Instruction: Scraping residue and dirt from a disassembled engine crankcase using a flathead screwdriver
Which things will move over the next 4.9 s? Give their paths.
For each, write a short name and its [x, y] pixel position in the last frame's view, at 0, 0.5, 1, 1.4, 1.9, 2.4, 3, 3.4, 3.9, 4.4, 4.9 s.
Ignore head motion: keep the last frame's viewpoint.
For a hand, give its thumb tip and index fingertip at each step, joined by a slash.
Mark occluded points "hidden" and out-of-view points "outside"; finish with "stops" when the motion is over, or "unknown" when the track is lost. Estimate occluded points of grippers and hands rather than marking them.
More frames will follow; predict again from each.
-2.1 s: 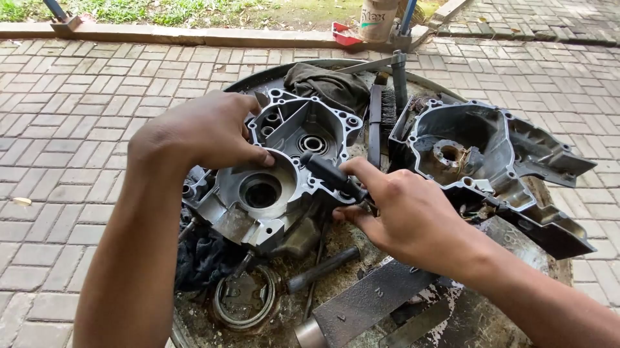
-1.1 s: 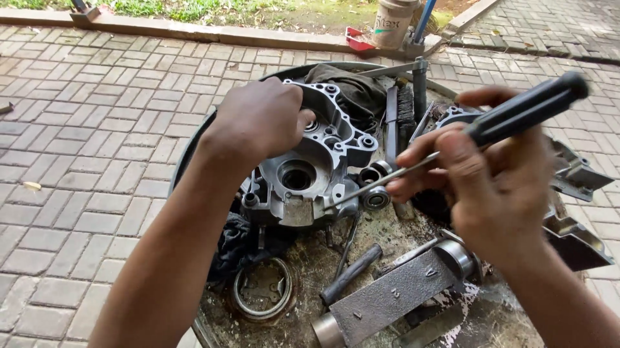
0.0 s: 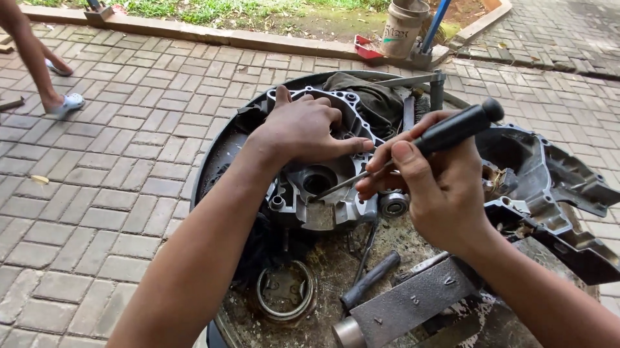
black-handled flathead screwdriver: [407, 151] [396, 171] [412, 163] [421, 157] [432, 160] [439, 156] [427, 170] [449, 161] [424, 169] [423, 182] [449, 172]
left hand: [375, 143]/[339, 119] [374, 144]/[339, 122] [375, 144]/[341, 123] [378, 145]/[335, 134] [379, 148]/[333, 136] [380, 148]/[333, 137] [380, 148]/[331, 136] [381, 149]/[330, 140] [382, 148]/[332, 140] [367, 108]/[339, 85] [319, 116]/[282, 87]
right hand: [396, 147]/[407, 139] [391, 160]/[395, 167] [404, 154]/[413, 151] [415, 149]/[420, 148] [424, 147]/[431, 151] [434, 144]/[442, 145] [418, 163]/[425, 159] [445, 152]/[452, 151] [415, 162]/[421, 158] [414, 178]/[420, 165] [433, 168]/[445, 157]

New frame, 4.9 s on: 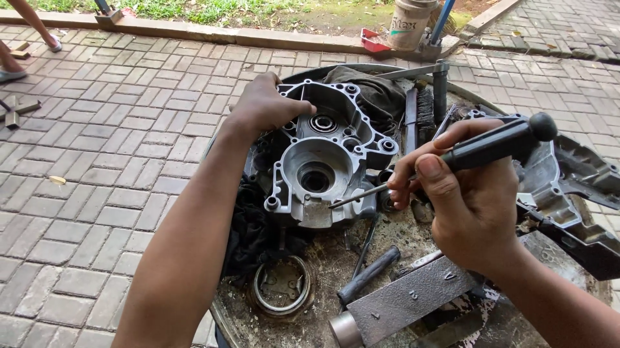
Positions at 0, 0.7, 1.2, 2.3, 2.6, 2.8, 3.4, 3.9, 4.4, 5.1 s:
grey crankcase half with bearings: [315, 155] [326, 140] [342, 143] [381, 153] [367, 147] [337, 123] [337, 113] [327, 115] stops
black-handled flathead screwdriver: [441, 163] [441, 168] [434, 148] [418, 157] [420, 154] [428, 157] [430, 168] [426, 185] [418, 195] [439, 188]
left hand: [316, 111]/[279, 83] [304, 50]/[276, 46] [331, 52]/[302, 53] [373, 107]/[341, 94] [359, 95]/[331, 65] [338, 61]/[318, 52] [311, 63]/[291, 62] [311, 68]/[293, 64] stops
right hand: [424, 160]/[437, 149] [421, 173]/[431, 152] [415, 143]/[429, 123] [402, 147]/[418, 131] [404, 158]/[407, 128] [414, 168]/[422, 141] [427, 174]/[448, 143] [415, 193]/[441, 167] [404, 203]/[423, 178] [432, 196]/[460, 177]

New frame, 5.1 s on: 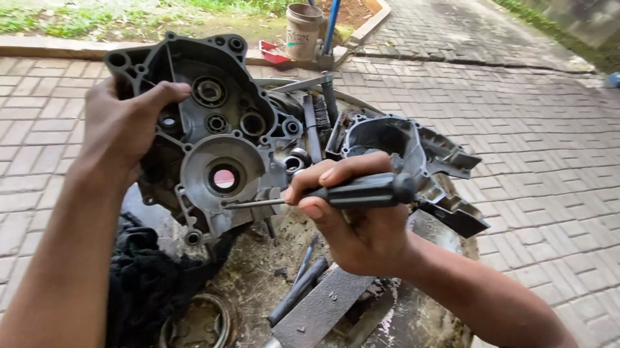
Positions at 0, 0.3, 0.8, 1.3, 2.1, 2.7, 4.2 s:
grey crankcase half with bearings: [205, 138] [204, 140] [206, 138] [208, 139] [206, 139] [207, 139] [214, 167]
black-handled flathead screwdriver: [318, 196] [315, 199] [294, 214] [296, 212] [302, 213] [323, 169] [343, 230]
left hand: [187, 89]/[165, 86] [180, 89]/[162, 79] [186, 91]/[163, 85] [188, 91]/[161, 78] [183, 94]/[162, 86] [187, 93]/[165, 87] [196, 104]/[153, 114]
right hand: [314, 205]/[333, 184] [308, 206]/[324, 186] [281, 226]/[288, 200] [290, 221]/[302, 197] [294, 225]/[310, 200] [316, 165]/[319, 154] [313, 258]/[327, 235]

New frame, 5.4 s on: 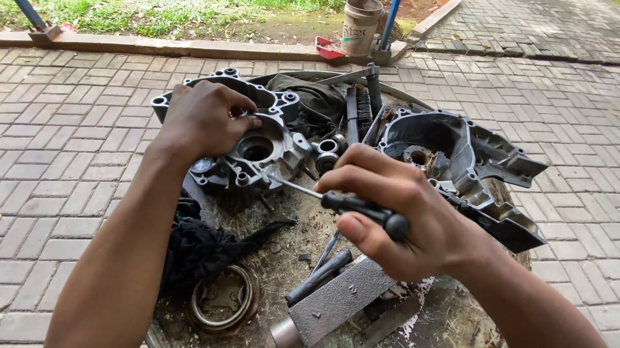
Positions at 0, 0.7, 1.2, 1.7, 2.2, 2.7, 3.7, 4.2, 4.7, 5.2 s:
black-handled flathead screwdriver: [334, 201] [357, 182] [333, 214] [336, 216] [333, 220] [331, 214] [337, 222] [334, 218] [335, 217] [329, 221]
left hand: [263, 120]/[258, 111] [263, 120]/[257, 113] [265, 122]/[260, 114] [265, 122]/[258, 113] [268, 126]/[259, 114] [266, 119]/[257, 113] [272, 117]/[254, 105] [272, 117]/[254, 109] [272, 118]/[254, 108] [277, 121]/[256, 116]
right hand: [346, 222]/[316, 199] [373, 208]/[357, 167] [344, 240]/[327, 201] [348, 240]/[327, 202] [333, 240]/[339, 241] [334, 234]/[321, 203] [338, 236]/[349, 243] [335, 233]/[347, 242] [338, 230]/[347, 242] [333, 235]/[354, 248]

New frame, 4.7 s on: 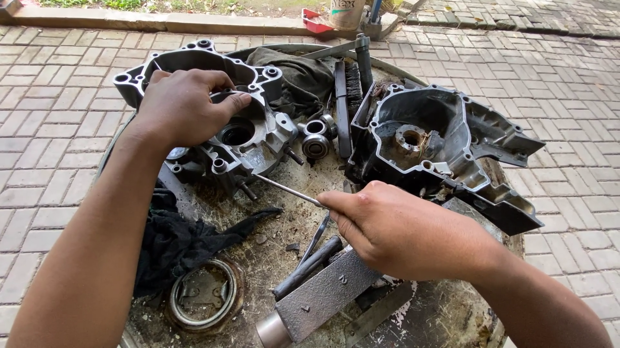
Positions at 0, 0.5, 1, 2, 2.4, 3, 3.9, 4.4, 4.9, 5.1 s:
black-handled flathead screwdriver: [323, 205] [316, 209] [308, 214] [311, 217] [313, 216] [311, 217] [326, 195] [313, 186] [327, 189] [319, 195]
right hand: [327, 219]/[336, 231] [321, 224]/[344, 238] [321, 233]/[319, 234] [319, 241]/[328, 244] [322, 244]/[309, 237] [317, 237]/[322, 241] [336, 220]/[317, 185] [334, 213]/[304, 181] [347, 221]/[325, 181] [347, 235]/[320, 189]

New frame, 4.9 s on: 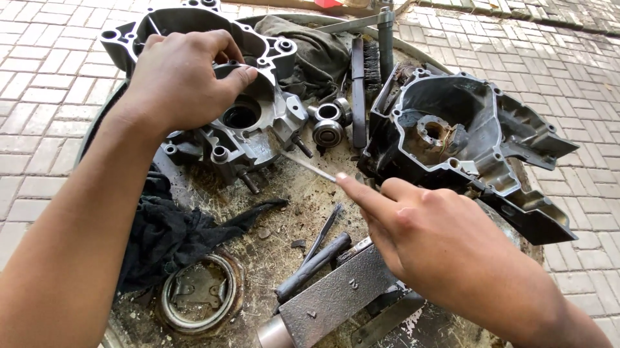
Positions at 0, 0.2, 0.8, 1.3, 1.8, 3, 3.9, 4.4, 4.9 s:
black-handled flathead screwdriver: [341, 183] [331, 188] [323, 194] [323, 198] [325, 196] [314, 197] [315, 194] [309, 183] [312, 189]
left hand: [257, 72]/[241, 68] [259, 72]/[244, 69] [264, 76]/[250, 72] [264, 79]/[254, 70] [265, 80]/[254, 71] [264, 79]/[254, 71] [264, 83]/[255, 78] stops
right hand: [362, 220]/[339, 173] [360, 234]/[333, 181] [354, 241]/[326, 190] [355, 246]/[325, 192] [353, 243]/[328, 184] [360, 239]/[315, 186] [361, 237]/[320, 183] [360, 225]/[312, 172] [367, 236]/[318, 179]

